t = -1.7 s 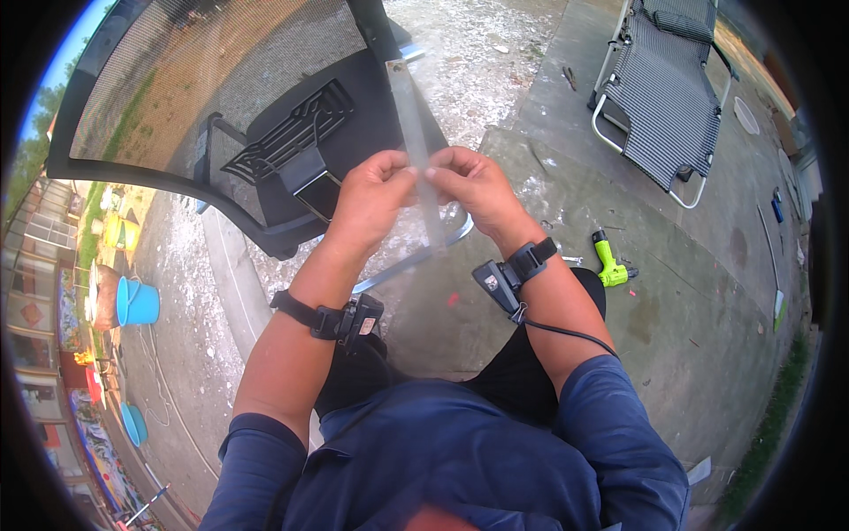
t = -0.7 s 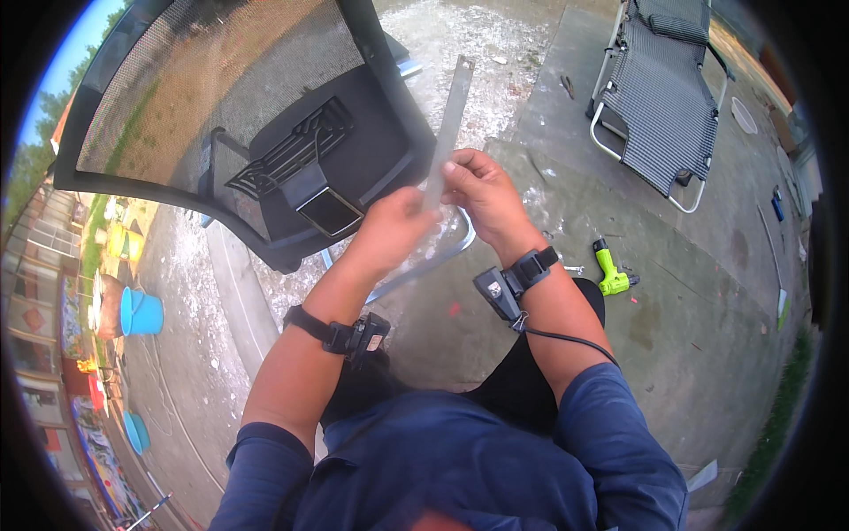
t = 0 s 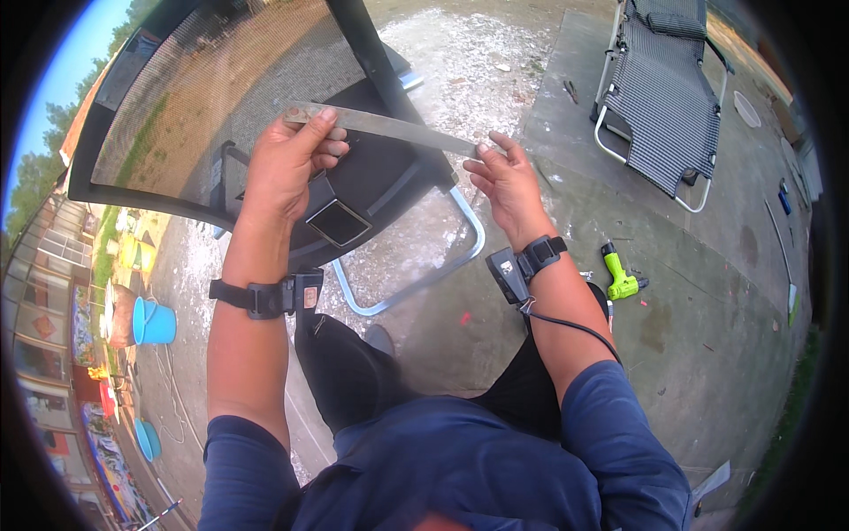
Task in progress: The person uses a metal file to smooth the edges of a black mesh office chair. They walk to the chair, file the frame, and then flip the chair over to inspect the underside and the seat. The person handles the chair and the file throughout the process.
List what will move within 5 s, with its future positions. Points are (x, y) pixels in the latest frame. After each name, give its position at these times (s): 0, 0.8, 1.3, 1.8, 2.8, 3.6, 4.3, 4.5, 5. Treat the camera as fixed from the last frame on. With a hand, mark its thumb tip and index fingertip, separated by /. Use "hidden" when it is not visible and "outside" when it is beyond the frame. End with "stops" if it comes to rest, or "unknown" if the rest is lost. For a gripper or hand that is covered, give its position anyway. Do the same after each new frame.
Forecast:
flat metal file: (385, 126) (372, 41) (371, 32) (369, 37) (366, 43) (364, 45) (364, 47) (364, 46) (363, 38)
left hand: (331, 112)/(335, 119) (370, 40)/(348, 40) (374, 49)/(335, 43) (382, 59)/(348, 54) (376, 58)/(353, 54) (379, 75)/(370, 71) (381, 77)/(366, 76) stops
right hand: (481, 145)/(479, 141) (394, 104)/(400, 80) (387, 97)/(393, 64) (388, 100)/(395, 67) (383, 86)/(387, 64) (381, 84)/(384, 68) (381, 97)/(386, 68) (381, 100)/(388, 69) (385, 107)/(389, 64)

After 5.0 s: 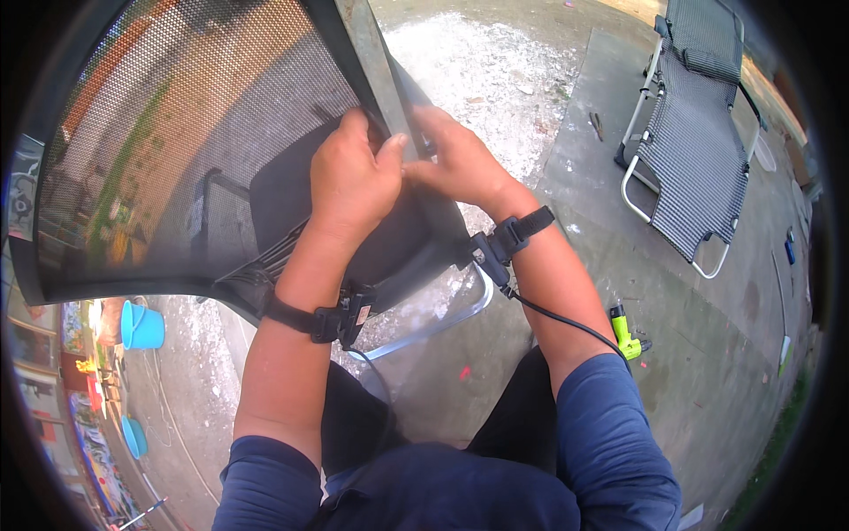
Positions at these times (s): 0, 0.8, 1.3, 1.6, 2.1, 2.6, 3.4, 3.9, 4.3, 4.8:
right hand: (401, 173)/(410, 109) (409, 118)/(419, 42) (342, 57)/(394, 18) (342, 47)/(384, 18) (405, 88)/(431, 56) (405, 177)/(429, 158) (411, 164)/(429, 144) (403, 163)/(413, 104) (402, 153)/(414, 102) (401, 152)/(415, 104)

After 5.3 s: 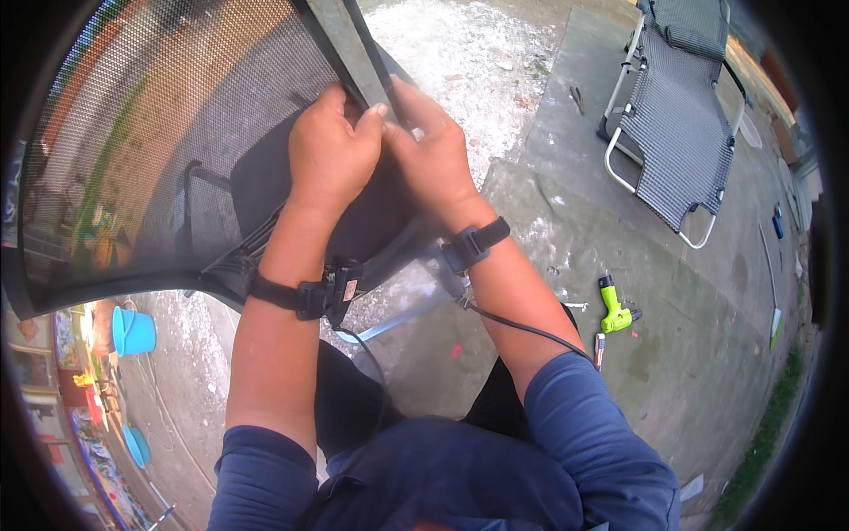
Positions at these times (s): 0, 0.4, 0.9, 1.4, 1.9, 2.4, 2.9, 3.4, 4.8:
flat metal file: (352, 53) (351, 58) (350, 57) (350, 55) (352, 55) (358, 47) (482, 49) (545, 96) (387, 207)
left hand: (380, 108)/(365, 104) (377, 107)/(363, 104) (377, 108)/(363, 105) (379, 107)/(365, 104) (380, 107)/(364, 102) (387, 108)/(367, 100) (375, 107)/(362, 98) (372, 102)/(357, 103) (329, 137)/(364, 124)
right hand: (385, 128)/(395, 83) (383, 118)/(387, 84) (384, 116)/(386, 80) (383, 116)/(388, 80) (381, 123)/(391, 75) (384, 127)/(395, 84) (453, 144)/(452, 127) (509, 195)/(512, 165) (437, 268)/(431, 236)

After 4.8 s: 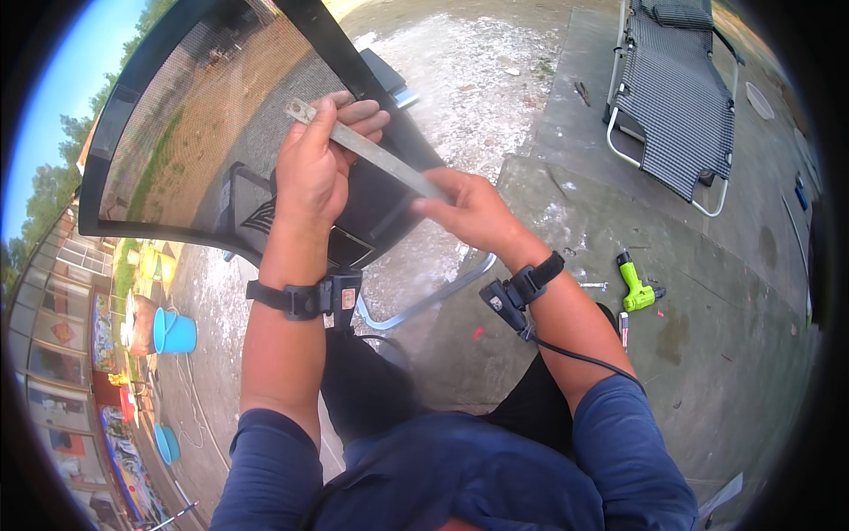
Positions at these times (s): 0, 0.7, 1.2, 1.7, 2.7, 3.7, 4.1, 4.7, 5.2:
flat metal file: (371, 151) (361, 160) (361, 162) (354, 170) (361, 162) (364, 161) stops
left hand: (324, 100)/(350, 96) (305, 109)/(321, 102) (293, 113)/(327, 110) (280, 134)/(323, 137) (337, 141)/(352, 131) (347, 139)/(358, 128) unknown
right hand: (419, 203)/(417, 184) (413, 199)/(414, 224) (412, 201)/(413, 222) (408, 205)/(409, 221) (402, 209)/(407, 220) (409, 206)/(400, 221) stops

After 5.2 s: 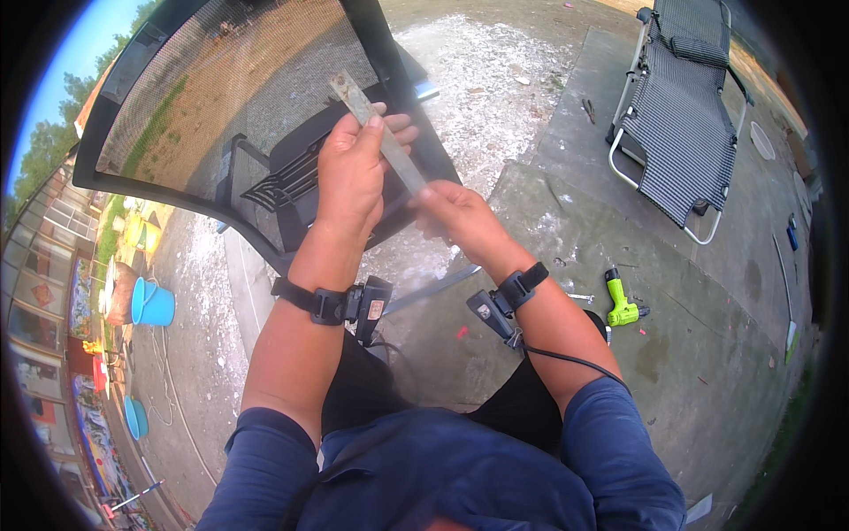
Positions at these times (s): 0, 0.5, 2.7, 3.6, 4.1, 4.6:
flat metal file: (385, 139) (385, 139) (385, 143) (384, 147) (573, 129) (592, 105)
right hand: (423, 191)/(411, 206) (424, 193)/(411, 207) (422, 194)/(412, 207) (426, 193)/(416, 206) (583, 126)/(555, 115) (595, 124)/(572, 114)

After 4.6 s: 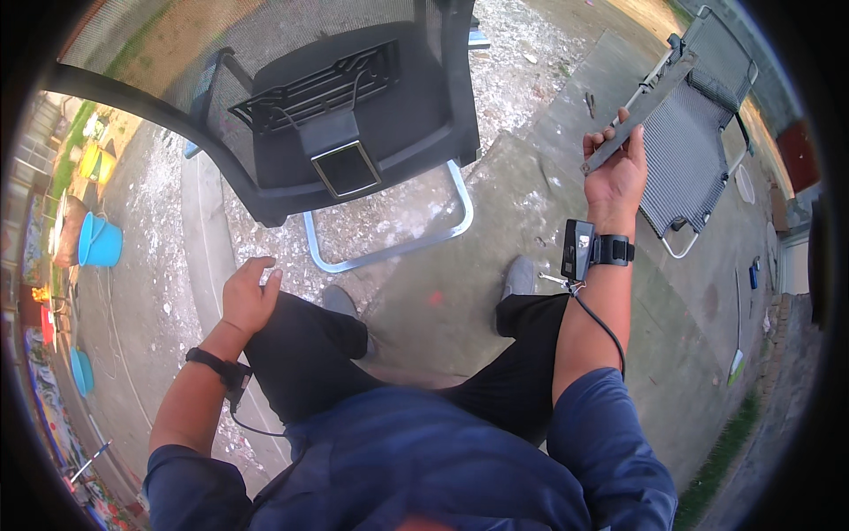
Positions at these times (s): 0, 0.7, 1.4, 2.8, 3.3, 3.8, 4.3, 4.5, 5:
flat metal file: (641, 112) (646, 121) (658, 130) (649, 130) stops
left hand: (275, 273)/(272, 263) (279, 270)/(275, 259) (283, 266)/(278, 255) (282, 264)/(279, 256) (283, 266)/(280, 259) (286, 267)/(280, 258) (330, 152)/(321, 141) (340, 141)/(334, 134) (288, 119)/(310, 128)
right hand: (640, 130)/(619, 112) (648, 133)/(626, 114) (659, 139)/(635, 123) (654, 133)/(629, 118) stops

